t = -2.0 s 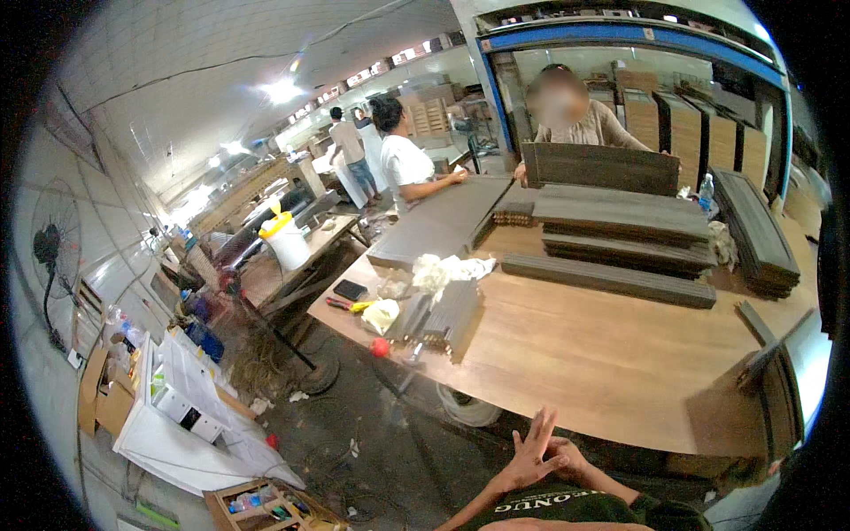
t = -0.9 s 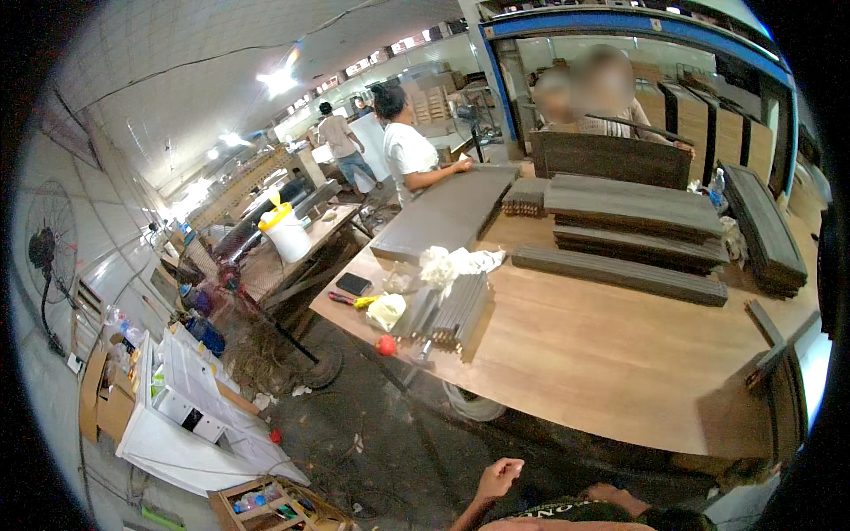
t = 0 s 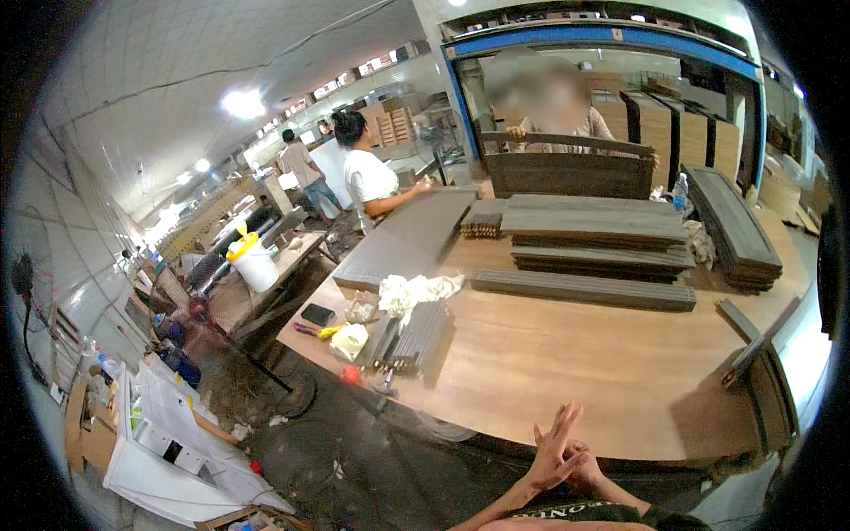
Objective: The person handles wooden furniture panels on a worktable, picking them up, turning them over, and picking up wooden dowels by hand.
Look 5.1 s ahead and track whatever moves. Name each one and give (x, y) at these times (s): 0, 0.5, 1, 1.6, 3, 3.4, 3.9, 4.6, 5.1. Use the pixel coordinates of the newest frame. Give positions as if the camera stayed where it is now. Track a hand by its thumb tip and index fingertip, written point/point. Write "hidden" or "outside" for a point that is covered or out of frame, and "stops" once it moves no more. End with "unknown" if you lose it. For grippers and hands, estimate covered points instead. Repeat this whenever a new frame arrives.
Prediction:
left hand: (589, 453)/(579, 408) (637, 434)/(632, 383) unknown
right hand: (559, 453)/(553, 444) (604, 415)/(596, 419) (635, 407)/(622, 409) (647, 385)/(635, 390) (653, 376)/(639, 377) (651, 375)/(636, 377) (651, 377)/(637, 377) (654, 367)/(638, 364) (649, 373)/(637, 368)

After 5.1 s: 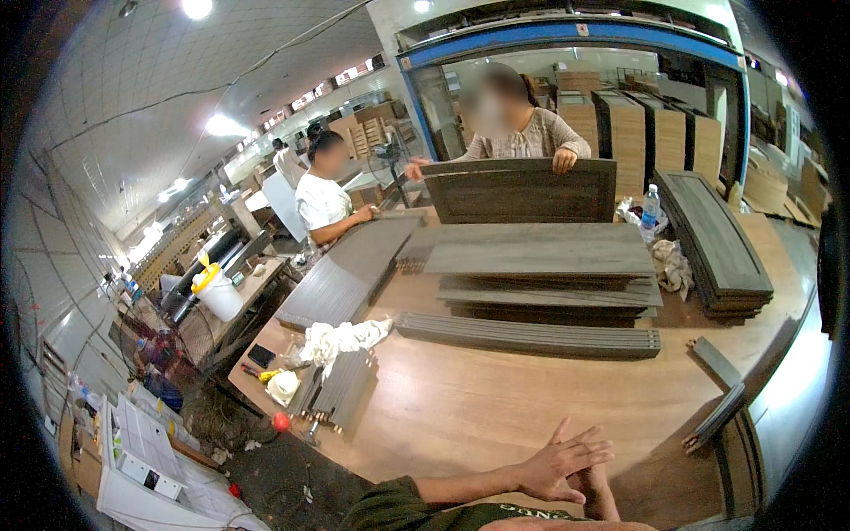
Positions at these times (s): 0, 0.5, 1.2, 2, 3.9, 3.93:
short grey board with dowels: hidden hidden hidden hidden (666, 381) (642, 381)
left hand: (583, 499)/(609, 452) (583, 498)/(608, 451) (580, 491)/(605, 439) (483, 359)/(479, 347) (617, 419)/(617, 397) (619, 417)/(620, 396)
right hand: (588, 443)/(577, 433) (564, 457)/(578, 439) (587, 446)/(573, 434) (629, 404)/(623, 406) (637, 425)/(657, 414) (634, 431)/(655, 414)

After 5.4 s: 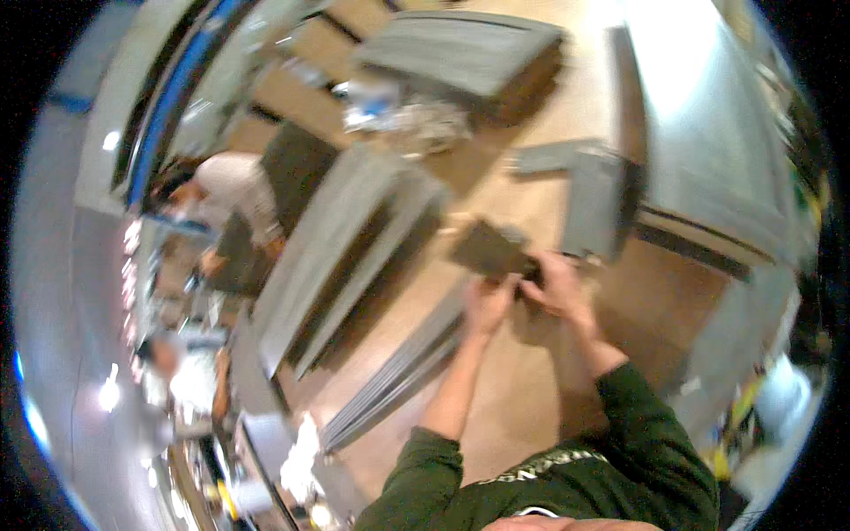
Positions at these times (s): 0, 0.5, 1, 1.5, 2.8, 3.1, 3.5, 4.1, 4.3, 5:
single long grooved grey rail: (414, 378) (418, 377) (428, 388) (423, 398) (428, 400) (430, 398) (424, 398) (424, 406) (420, 405) (381, 432)
short grey board with dowels: (489, 252) (523, 247) (544, 259) (546, 273) (489, 302) (494, 299) (546, 297) (561, 289) (559, 285) (517, 296)
left hand: (514, 280)/(508, 273) (525, 279)/(520, 264) (535, 298)/(520, 278) (544, 315)/(528, 293) (514, 328)/(508, 317) (519, 327)/(511, 316) (538, 333)/(530, 317) (542, 328)/(528, 301) (541, 330)/(526, 306) (525, 332)/(492, 306)
right hand: (525, 284)/(529, 258) (543, 272)/(539, 254) (566, 277)/(561, 264) (575, 277)/(569, 271) (547, 317)/(542, 302) (547, 315)/(544, 302) (570, 291)/(568, 280) (575, 273)/(568, 268) (588, 259)/(578, 258) (617, 244)/(612, 229)

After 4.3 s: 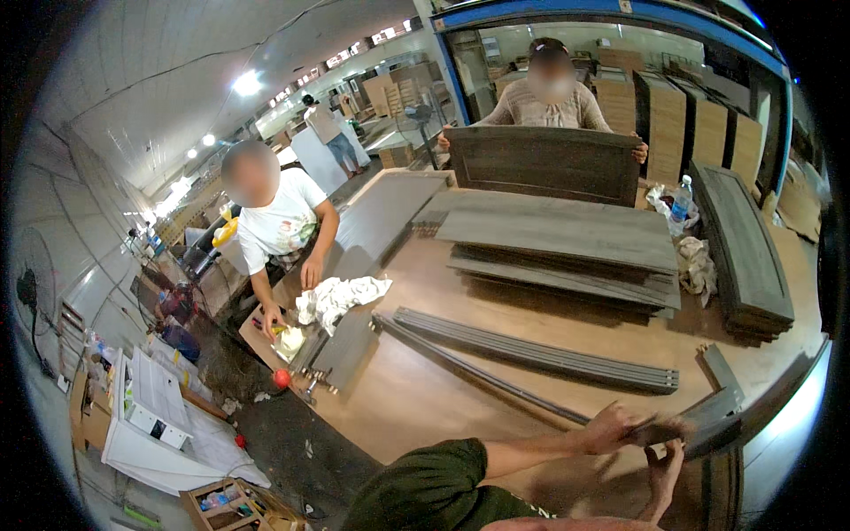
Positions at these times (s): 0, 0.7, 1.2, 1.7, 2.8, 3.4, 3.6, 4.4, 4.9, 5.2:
single long grooved grey rail: (498, 385) (506, 373) (514, 386) (508, 393) (508, 396) (507, 387) (521, 380) (553, 382) (536, 387) (536, 391)
short grey board with dowels: (656, 431) (690, 403) (687, 423) (679, 440) (683, 450) (700, 430) (708, 426) (706, 441) stops
left hand: (630, 440)/(643, 418) (668, 424)/(675, 393) (675, 433)/(681, 410) (666, 449)/(683, 421) (658, 463)/(664, 445) (514, 452)/(515, 448) outside outside (361, 411)/(362, 411) (354, 369)/(344, 343)
right hand: (675, 440)/(668, 433) (684, 455)/(690, 445) (671, 471)/(677, 467) (682, 471)/(689, 467) (676, 462)/(699, 454) (686, 426)/(722, 426) (710, 409)/(740, 419) (721, 418)/(748, 423) (721, 433)/(742, 434) (717, 429)/(742, 431)

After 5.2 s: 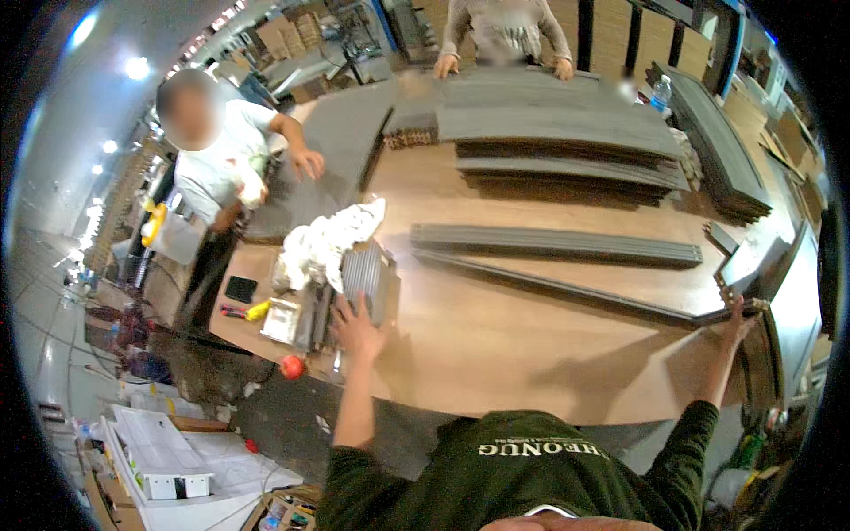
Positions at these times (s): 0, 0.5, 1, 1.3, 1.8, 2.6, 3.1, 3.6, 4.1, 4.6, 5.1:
single long grooved grey rail: (564, 288) (562, 290) (568, 289) (570, 286) (568, 284) (590, 312) (580, 304) (580, 305) (598, 306) (585, 307) (603, 298)
short grey board with dowels: (733, 312) (727, 313) (731, 310) (734, 307) (729, 304) (731, 318) (733, 302) (734, 302) (736, 305) (736, 301) (744, 297)
short grey board with dowels: (376, 281) (376, 281) (376, 281) (381, 291) (392, 315) (403, 317) stops
thin grey wood-grain panel: (558, 122) (558, 122) (558, 122) (558, 122) (558, 122) (558, 122) (558, 122) (564, 127) (572, 131) (565, 89) (672, 263)
left hand: (383, 321)/(361, 293) (375, 309)/(370, 285) (372, 316)/(368, 301) (390, 321)/(384, 308) (408, 331)/(396, 316) (465, 294)/(463, 264) (545, 171)/(552, 142) (527, 150)/(529, 139) (539, 151)/(537, 151) (543, 96)/(536, 92) (542, 226)/(571, 211)
right hand: (741, 299)/(758, 300) (735, 299)/(754, 305) (742, 297)/(759, 299) (740, 291)/(759, 298) (734, 286)/(756, 286) (728, 301)/(751, 309) (728, 287)/(750, 293) (726, 291)/(748, 302) (730, 292)/(748, 300) (727, 288)/(748, 289) (739, 295)/(763, 275)

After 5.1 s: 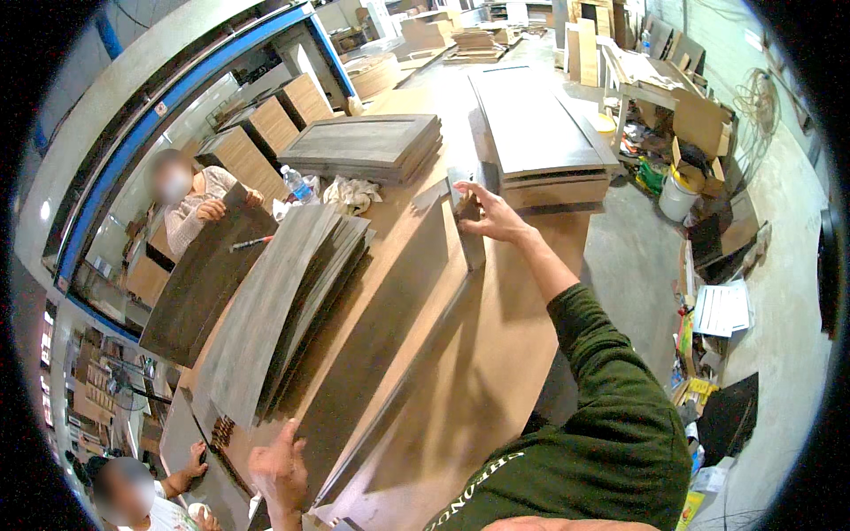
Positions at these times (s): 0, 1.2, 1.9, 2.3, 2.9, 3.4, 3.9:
single long grooved grey rail: (401, 386) (415, 389) (426, 371) (423, 355) (415, 360) (432, 345) (421, 350)
short grey board with dowels: (469, 219) (468, 217) (497, 171) (490, 170) (476, 181) (489, 164) (485, 175)
short grey board with dowels: outside outside outside outside (271, 506) (273, 500) (278, 496)
thin grey wood-grain panel: (379, 332) (393, 355) (354, 403) stops
left hand: (296, 442)/(290, 420) (319, 430)/(315, 408) outside outside (298, 488)/(261, 492) (289, 479)/(258, 488) (291, 476)/(265, 486)
right hand: (464, 225)/(459, 185) (451, 209)/(463, 187) (478, 170)/(479, 157) (474, 163)/(478, 149) stops

